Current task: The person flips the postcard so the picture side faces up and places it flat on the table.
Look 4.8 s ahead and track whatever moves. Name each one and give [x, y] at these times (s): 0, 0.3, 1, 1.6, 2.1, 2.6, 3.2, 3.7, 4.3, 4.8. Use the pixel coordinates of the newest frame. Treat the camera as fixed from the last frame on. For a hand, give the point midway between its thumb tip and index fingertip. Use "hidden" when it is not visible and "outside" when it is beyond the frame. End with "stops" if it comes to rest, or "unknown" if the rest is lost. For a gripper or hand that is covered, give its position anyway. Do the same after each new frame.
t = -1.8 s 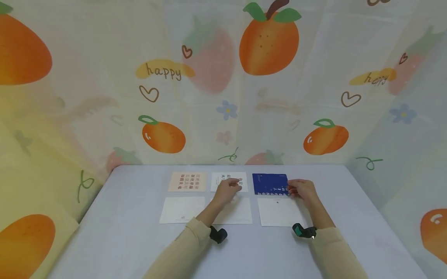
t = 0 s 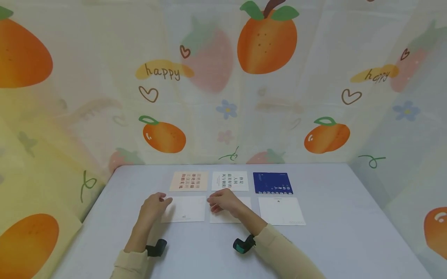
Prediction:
peach postcard with red text: [184, 208] [184, 208] [185, 209] [185, 209] [186, 207] [185, 207] [185, 206] [184, 202] [185, 199] [185, 196]
left hand: [164, 198] [162, 203] [164, 207] [162, 206] [161, 205] [160, 207] [160, 205] [158, 200] [159, 197] [160, 196]

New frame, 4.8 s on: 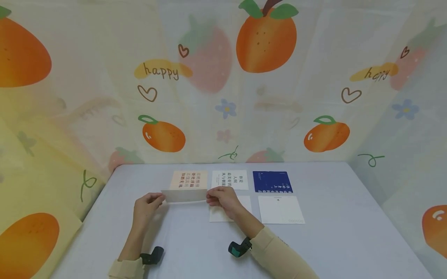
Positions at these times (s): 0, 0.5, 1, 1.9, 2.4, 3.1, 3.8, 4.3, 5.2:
peach postcard with red text: [184, 195] [185, 197] [186, 197] [183, 201] [184, 204] [183, 208] stops
left hand: [160, 195] [160, 194] [161, 195] [159, 201] [159, 204] [159, 208] [159, 206] [178, 202] [203, 204]
right hand: [204, 192] [204, 193] [204, 193] [201, 198] [201, 202] [199, 208] [204, 204] [219, 202] [247, 203]

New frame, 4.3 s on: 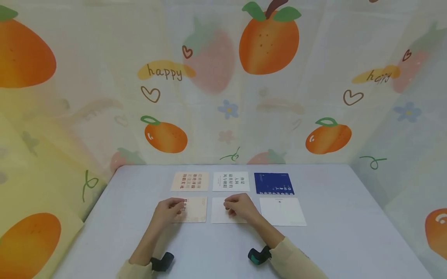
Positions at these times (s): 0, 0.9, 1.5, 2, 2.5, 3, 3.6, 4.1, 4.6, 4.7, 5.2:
left hand: [180, 203] [205, 205] [210, 206] [210, 205] [210, 203] [209, 202] [207, 206] [207, 205] [207, 204] [207, 203] [206, 198]
right hand: [220, 203] [248, 204] [245, 207] [246, 206] [245, 205] [246, 204] [246, 206] [247, 204] [250, 201] [250, 200] [250, 196]

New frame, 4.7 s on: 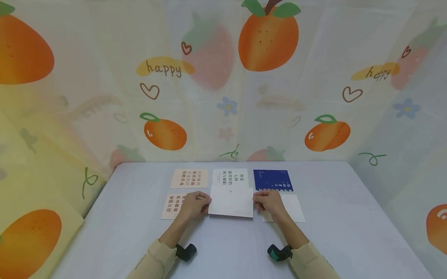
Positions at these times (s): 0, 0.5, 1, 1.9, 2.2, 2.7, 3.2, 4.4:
left hand: [206, 200] [206, 195] [205, 191] [205, 192] [205, 193] [206, 196] [207, 201] [221, 197]

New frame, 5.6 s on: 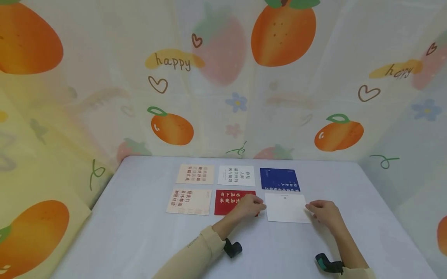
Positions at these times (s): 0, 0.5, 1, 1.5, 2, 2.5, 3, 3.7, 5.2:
blue postcard with large white characters: [288, 208] [288, 208] [287, 208] [288, 206] [287, 207] [287, 208] [287, 208] [287, 201] [286, 195]
left hand: [260, 205] [268, 208] [265, 206] [263, 203] [262, 204] [261, 205] [261, 203] [261, 196] [259, 191]
right hand: [304, 204] [302, 207] [304, 206] [303, 206] [302, 208] [303, 209] [304, 207] [304, 201] [306, 194]

